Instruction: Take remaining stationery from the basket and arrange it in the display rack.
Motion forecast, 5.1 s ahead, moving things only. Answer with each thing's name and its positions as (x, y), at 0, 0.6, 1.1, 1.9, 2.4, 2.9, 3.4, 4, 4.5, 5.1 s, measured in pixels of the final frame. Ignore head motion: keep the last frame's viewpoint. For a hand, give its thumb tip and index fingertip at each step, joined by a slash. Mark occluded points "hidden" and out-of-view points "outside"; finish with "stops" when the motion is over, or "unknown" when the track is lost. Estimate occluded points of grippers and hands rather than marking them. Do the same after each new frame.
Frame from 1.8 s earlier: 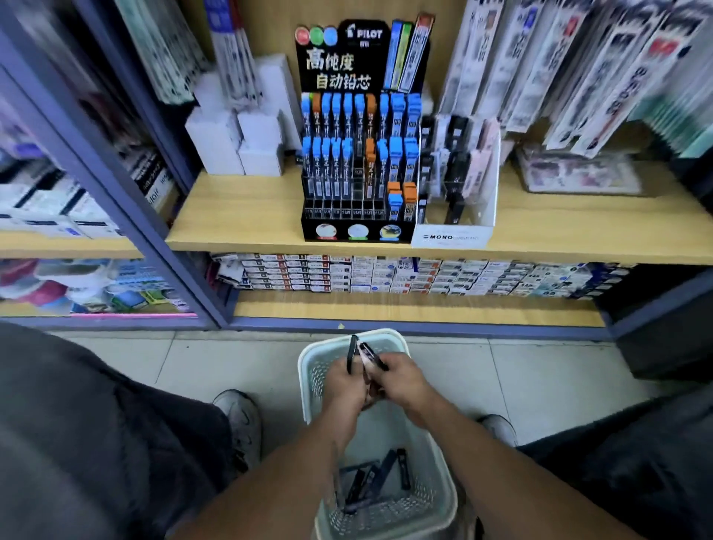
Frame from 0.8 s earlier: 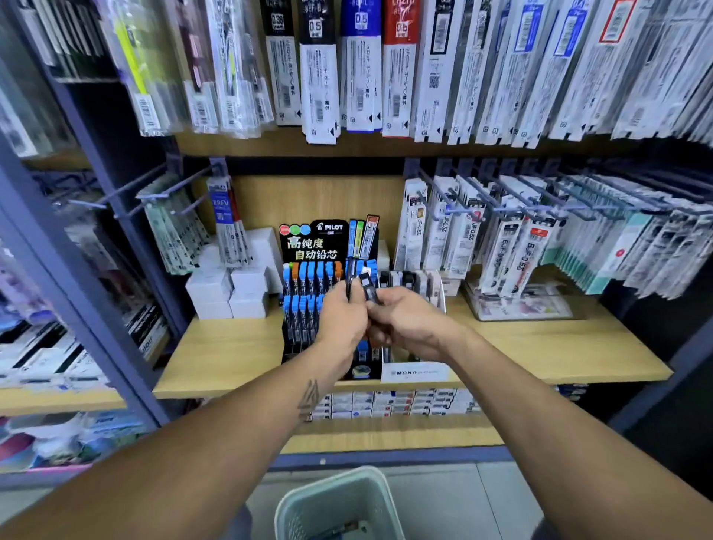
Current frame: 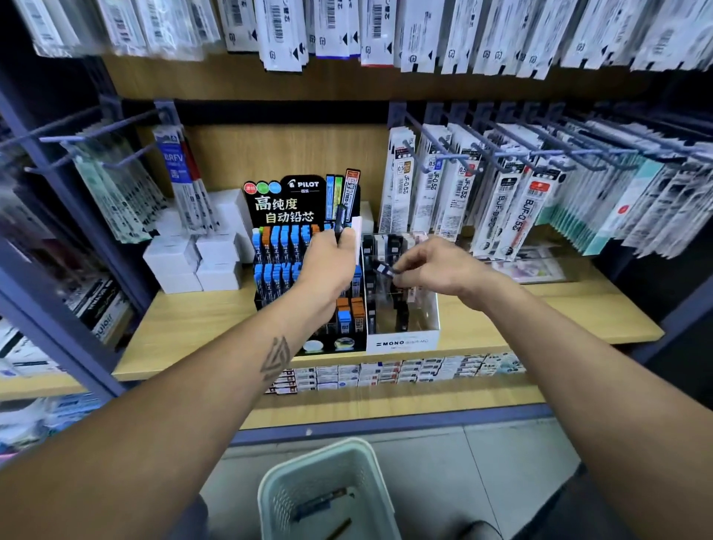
black lead refill case: (385, 271) (379, 307) (375, 320) (374, 321) (374, 321) hidden hidden hidden hidden hidden
black lead refill case: (340, 222) (333, 228) (333, 232) (376, 260) (385, 293) (379, 319) stops
pink lead refill case: (355, 230) (348, 241) (348, 246) (379, 291) (341, 265) (352, 270) (354, 276) (377, 278) (395, 294) (437, 248)
orange lead refill case: hidden hidden hidden hidden (316, 284) (327, 292) (331, 297) (353, 277) (372, 261) (381, 249)
left hand: (344, 228)/(350, 245) (336, 236)/(342, 250) (337, 238)/(344, 255) (378, 282)/(373, 300) (342, 257)/(341, 274) (349, 262)/(348, 280) (351, 267)/(352, 282) (363, 280)/(368, 293) (385, 269)/(380, 273) (383, 251)/(390, 260)
right hand: (397, 279)/(394, 275) (382, 299)/(376, 289) (380, 308)/(373, 304) (388, 243)/(388, 239) (395, 297)/(378, 296) (387, 311)/(373, 301) (386, 283)/(380, 284) (386, 277)/(384, 266) (388, 292)/(385, 279) (434, 245)/(436, 239)

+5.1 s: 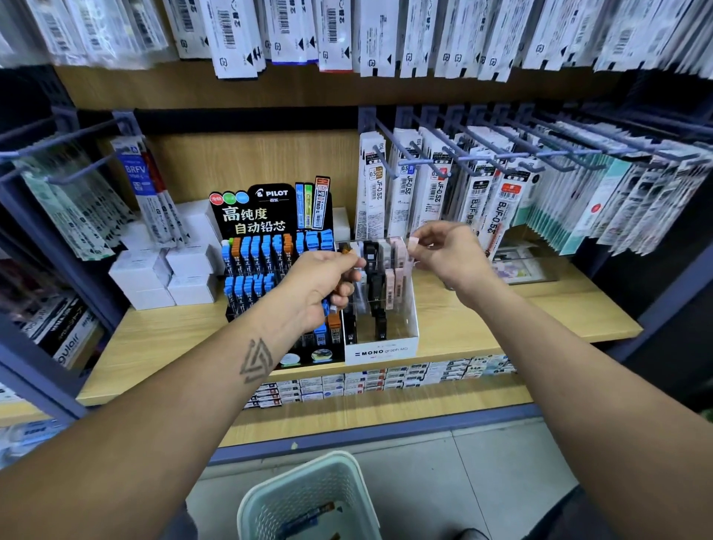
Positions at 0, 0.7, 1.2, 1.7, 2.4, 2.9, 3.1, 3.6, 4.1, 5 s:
pink lead refill case: (411, 254) (401, 278) (402, 281) (388, 293) stops
orange lead refill case: (354, 257) (351, 260) (353, 262) (349, 283) (364, 265) (333, 273) (316, 271) (293, 288) (274, 290) (289, 312)
translucent grey lead refill case: hidden hidden hidden hidden hidden hidden (261, 266) (223, 282) (224, 277) (236, 280)
blue-capped lead refill case: hidden hidden hidden (334, 309) (316, 311) (284, 299) (251, 283) (211, 289) (211, 287) (223, 290)
left hand: (356, 259)/(364, 268) (361, 262)/(366, 274) (364, 268)/(369, 280) (363, 271)/(375, 283) (356, 278)/(359, 287) (329, 262)/(326, 265) (285, 254)/(286, 252) (223, 267)/(232, 260) (225, 263)/(236, 261) (236, 265)/(242, 262)
right hand: (409, 250)/(411, 244) (402, 264)/(402, 261) (404, 266)/(404, 262) (394, 251)/(389, 252) (376, 252)/(369, 250) (332, 290)/(333, 268) (312, 276)/(309, 249) (288, 270)/(287, 258) (277, 269)/(277, 263) (290, 294)/(290, 295)

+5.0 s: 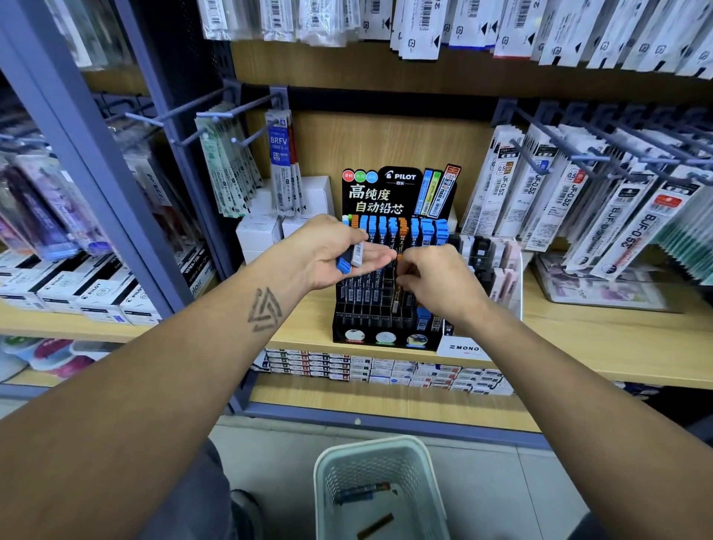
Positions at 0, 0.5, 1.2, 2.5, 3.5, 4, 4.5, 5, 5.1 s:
translucent grey lead refill case: (358, 254) (373, 261) (458, 260) (460, 279) (466, 288) (467, 286) hidden hidden hidden
blue-capped lead refill case: (344, 262) (351, 278) (402, 286) (411, 265) (408, 266) (428, 276) (467, 257) (441, 251) (431, 254)
left hand: (362, 240)/(363, 238) (385, 240)/(389, 254) (459, 259)/(457, 262) (430, 238)/(435, 239) (429, 240)/(432, 241) (438, 251)/(445, 248) (452, 282)/(460, 272) (432, 241)/(434, 254) (425, 251)/(425, 249)
right hand: (400, 276)/(401, 277) (412, 276)/(411, 283) (474, 269)/(474, 260) (465, 274)/(464, 261) (492, 275)/(462, 258) (479, 259)/(465, 248) (467, 257)/(471, 231) (443, 257)/(431, 250) (441, 255)/(429, 238)

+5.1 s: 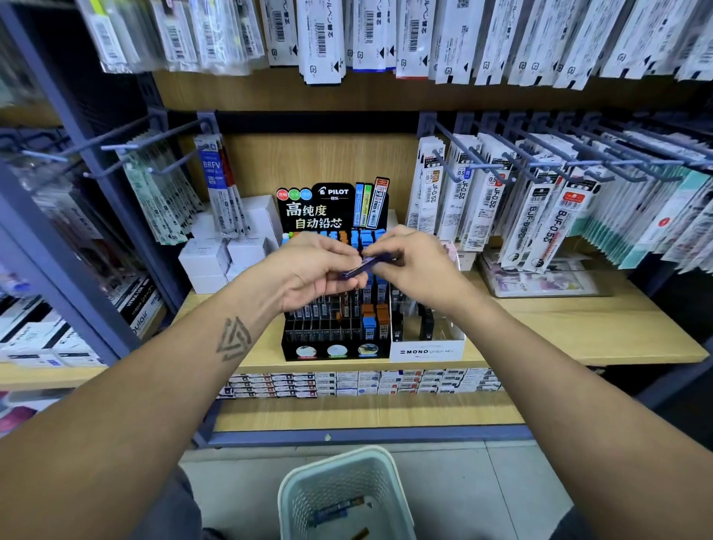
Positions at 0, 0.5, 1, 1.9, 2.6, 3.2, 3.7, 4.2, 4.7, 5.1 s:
blue-capped lead refill case: (365, 265) (360, 263) (367, 289) (375, 284) (395, 221) (384, 244) (383, 245) (384, 251) (388, 247) (385, 255)
left hand: (357, 262)/(359, 260) (329, 291)/(333, 287) (326, 310)/(345, 309) (323, 313)/(342, 312) (335, 258)/(350, 246) (346, 270)/(366, 258) (348, 272)/(367, 256) (346, 274)/(368, 255) (348, 280)/(376, 258) (366, 281)/(367, 258)
right hand: (375, 264)/(362, 249) (370, 251)/(367, 240) (370, 272)/(365, 266) (388, 266)/(386, 260) (412, 210)/(411, 200) (390, 231)/(385, 222) (392, 233)/(386, 225) (392, 234)/(385, 229) (397, 232)/(390, 225) (387, 247)/(380, 241)

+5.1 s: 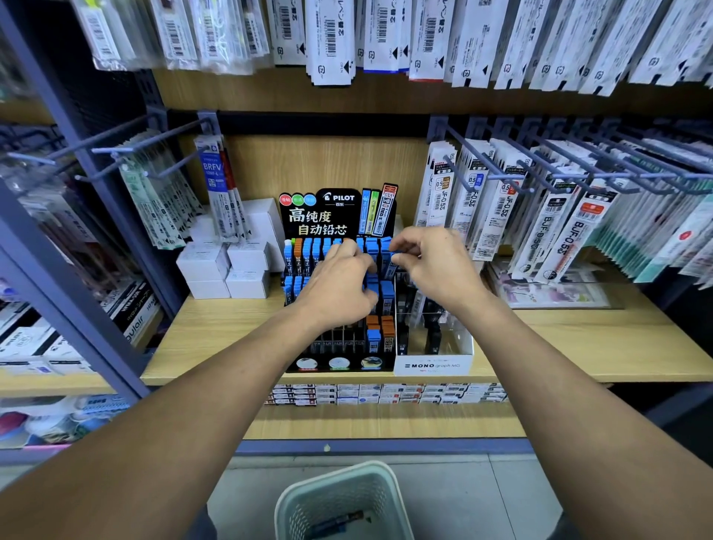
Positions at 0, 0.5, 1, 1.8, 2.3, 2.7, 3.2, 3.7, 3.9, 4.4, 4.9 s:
left hand: (372, 292)/(373, 267) (388, 295)/(373, 269) (386, 289)/(373, 266) (381, 283)/(386, 268) (379, 281)/(384, 268) (360, 279)/(369, 267) (378, 300)/(402, 279) (398, 299)/(409, 287) (390, 296)/(407, 278) (390, 299)/(398, 293) (388, 299)/(396, 292)
right hand: (395, 257)/(388, 250) (395, 272)/(382, 266) (419, 276)/(390, 265) (420, 295)/(411, 288) (415, 294)/(406, 275) (434, 280)/(417, 264) (445, 285)/(420, 271) (438, 289)/(414, 278) (443, 284)/(419, 273) (440, 291)/(418, 275) (418, 286)/(424, 284)

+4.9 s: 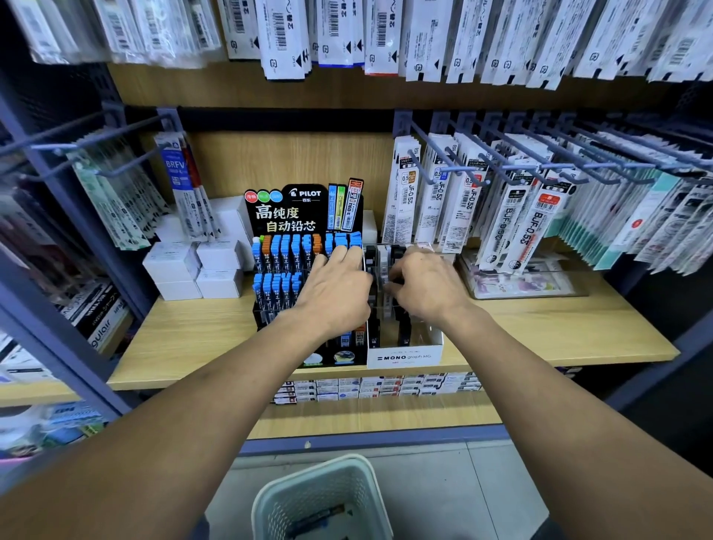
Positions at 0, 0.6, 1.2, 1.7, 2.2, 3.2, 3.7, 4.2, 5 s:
left hand: (357, 293)/(365, 286) (303, 446)/(315, 432) outside outside outside outside unknown
right hand: (387, 279)/(393, 277) (344, 429)/(331, 428) outside outside outside outside unknown

